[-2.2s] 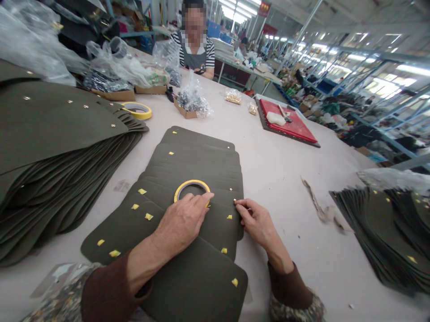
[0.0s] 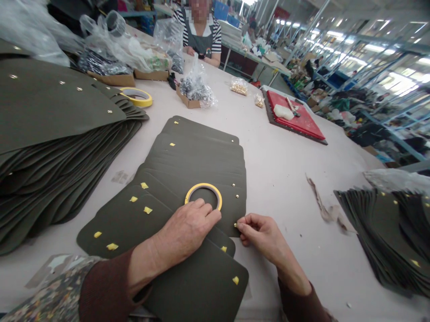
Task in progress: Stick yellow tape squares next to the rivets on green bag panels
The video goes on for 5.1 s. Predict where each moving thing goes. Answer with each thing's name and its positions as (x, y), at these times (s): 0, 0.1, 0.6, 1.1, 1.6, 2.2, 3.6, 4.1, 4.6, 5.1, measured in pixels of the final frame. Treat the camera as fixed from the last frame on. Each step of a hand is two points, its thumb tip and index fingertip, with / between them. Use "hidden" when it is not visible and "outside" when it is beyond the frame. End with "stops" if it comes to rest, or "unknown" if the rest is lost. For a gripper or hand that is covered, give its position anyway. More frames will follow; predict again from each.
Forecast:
yellow tape roll: (203, 199) (202, 199) (202, 199) (203, 199) (210, 205) (211, 196) (205, 196) (196, 178) (192, 175) (207, 191)
yellow tape square: hidden hidden hidden hidden hidden (236, 210) (232, 201) (230, 214) (227, 228) (227, 228)
left hand: (211, 221)/(212, 225) (211, 221)/(212, 224) (211, 220)/(212, 224) (214, 218)/(219, 219) (221, 221)/(229, 207) (224, 215)/(224, 223) (216, 216)/(216, 219) (210, 193)/(212, 194) (205, 189)/(208, 191) (218, 209)/(226, 194)
right hand: (237, 223)/(238, 228) (237, 225)/(236, 230) (244, 225)/(243, 226) (236, 226)/(235, 230) (235, 225)/(227, 220) (232, 213)/(231, 219) (237, 202)/(241, 198) (235, 202)/(233, 208) (238, 210)/(236, 209) (231, 210)/(225, 202)

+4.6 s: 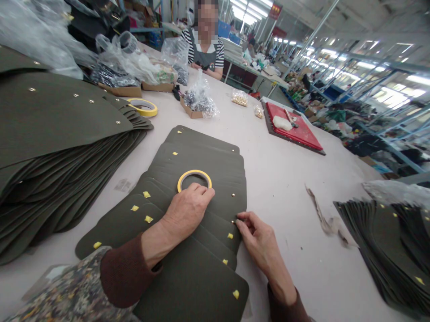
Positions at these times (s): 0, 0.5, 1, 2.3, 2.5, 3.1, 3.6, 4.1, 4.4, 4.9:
yellow tape roll: (194, 184) (209, 201) (206, 203) (205, 201) (205, 200) (209, 201) (206, 201) (206, 200) (205, 199) (201, 188)
left hand: (206, 198)/(209, 200) (219, 220)/(227, 205) (218, 219)/(220, 223) (216, 219)/(217, 223) (216, 218)/(216, 222) (220, 219)/(234, 202) (219, 217)/(220, 220) (217, 219)/(216, 222) (217, 219)/(216, 222) (213, 203)/(215, 205)
right hand: (238, 220)/(236, 220) (232, 221)/(226, 213) (230, 224)/(224, 226) (237, 227)/(234, 230) (233, 222)/(230, 224) (237, 221)/(232, 213) (231, 220)/(223, 222) (238, 210)/(236, 213) (234, 209)/(231, 213) (236, 214)/(234, 217)

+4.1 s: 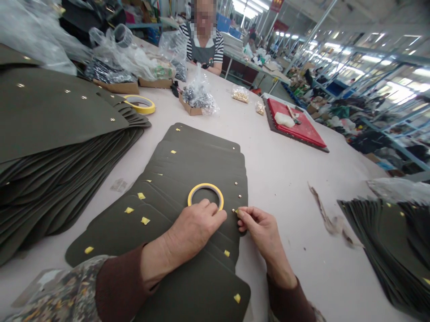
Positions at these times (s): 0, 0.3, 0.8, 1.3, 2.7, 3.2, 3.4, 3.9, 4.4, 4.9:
yellow tape roll: (206, 199) (205, 199) (201, 187) (199, 185) (216, 202) (208, 194) (209, 196) stops
yellow tape square: (236, 212) (232, 209) (232, 209) hidden (234, 235) (234, 235) (234, 235) (234, 235) hidden hidden
yellow tape square: hidden hidden hidden hidden (248, 213) (240, 222) (237, 222) (235, 226) stops
left hand: (217, 220)/(216, 223) (217, 220)/(216, 223) (213, 203)/(215, 205) (211, 200)/(214, 201) (230, 219)/(229, 221) (221, 213)/(222, 214) (220, 215)/(223, 217) (220, 215)/(223, 217) (223, 213)/(226, 214) (221, 212)/(233, 194)
right hand: (239, 211)/(237, 213) (235, 209)/(232, 213) (237, 214)/(234, 217) (231, 223)/(229, 229) (247, 210)/(245, 213) (242, 219)/(241, 224) (240, 223)/(238, 227) (244, 223)/(245, 223) (238, 219)/(239, 227) (240, 216)/(237, 205)

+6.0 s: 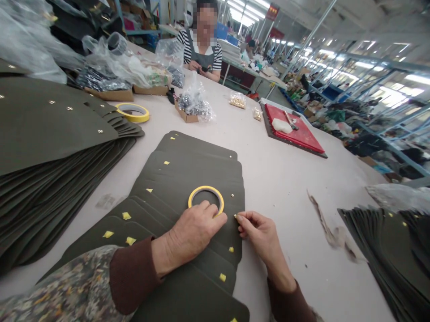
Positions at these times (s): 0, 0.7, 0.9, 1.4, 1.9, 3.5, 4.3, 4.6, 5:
yellow tape roll: (206, 202) (204, 201) (198, 188) (208, 200) (209, 203) (203, 198) (202, 201) (199, 193) (208, 197)
yellow tape square: (236, 216) (234, 215) (234, 224) (233, 247) stops
left hand: (215, 222)/(217, 225) (214, 219)/(216, 221) (211, 205)/(213, 207) (222, 216)/(233, 203) (220, 220)/(223, 222) (211, 217)/(213, 219) (215, 221)/(216, 216) (213, 208)/(220, 203) (219, 215)/(229, 200)
right hand: (238, 217)/(236, 221) (238, 219)/(236, 222) (234, 215)/(233, 220) (238, 224)/(236, 217) (230, 225)/(224, 225) (235, 227)/(232, 229) (186, 176)/(191, 176) (232, 192)/(230, 191) (230, 215)/(224, 212)

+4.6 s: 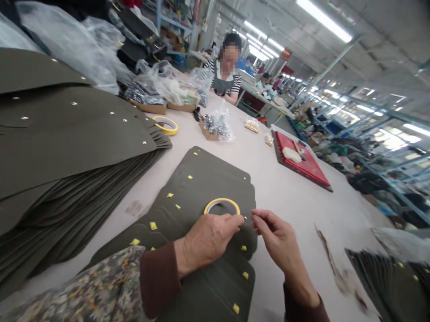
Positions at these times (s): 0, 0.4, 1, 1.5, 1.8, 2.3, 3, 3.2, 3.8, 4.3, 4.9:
yellow tape roll: (222, 212) (232, 218) (237, 209) (221, 211) (220, 211) (219, 213) (221, 202) (224, 204) (233, 210) (235, 212) (224, 213)
yellow tape square: hidden hidden (257, 221) (248, 218) (244, 216) (245, 226) (246, 243) (246, 243) hidden hidden hidden
left hand: (236, 230)/(242, 226) (241, 238)/(252, 225) (247, 229)/(246, 234) (228, 230)/(231, 234) (227, 231)/(231, 236) (228, 229)/(232, 232) (230, 220)/(233, 220) (234, 220)/(240, 218) (242, 229)/(251, 217) (245, 233)/(244, 239) (233, 233)/(234, 236)
right hand: (255, 217)/(251, 215) (253, 241)/(248, 237) (256, 223)/(254, 228) (250, 218)/(246, 223) (247, 217)/(246, 214) (247, 218)/(243, 221) (254, 227)/(250, 225) (251, 215)/(249, 212) (250, 230)/(247, 231) (251, 224)/(249, 228) (253, 230)/(250, 234)

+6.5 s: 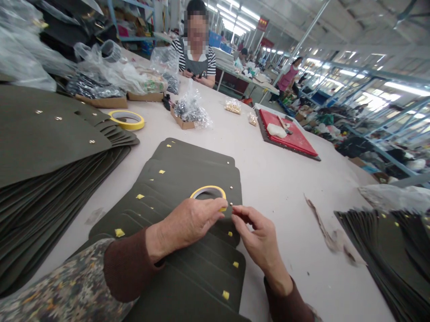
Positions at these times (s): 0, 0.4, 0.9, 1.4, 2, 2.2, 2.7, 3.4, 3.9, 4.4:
yellow tape roll: (208, 199) (206, 199) (212, 200) (203, 200) (197, 188) (191, 183) (203, 204) (192, 192) (200, 194) (208, 203)
yellow tape square: hidden hidden (232, 206) (230, 203) (228, 202) (228, 211) (230, 240) (230, 240) hidden hidden
left hand: (218, 215)/(226, 210) (217, 215)/(226, 205) (221, 215)/(223, 219) (212, 217)/(216, 220) (208, 204)/(211, 204) (202, 195)/(205, 196) (205, 224)/(215, 229) (207, 205)/(210, 207) (212, 211)/(214, 212) (217, 219)/(227, 206)
right hand: (236, 218)/(232, 211) (227, 214)/(222, 216) (233, 206)/(232, 210) (231, 204)/(230, 208) (231, 203)/(228, 207) (232, 210)/(230, 213) (234, 210)/(231, 206) (234, 210)/(233, 203) (233, 230)/(230, 229) (229, 219)/(223, 219)

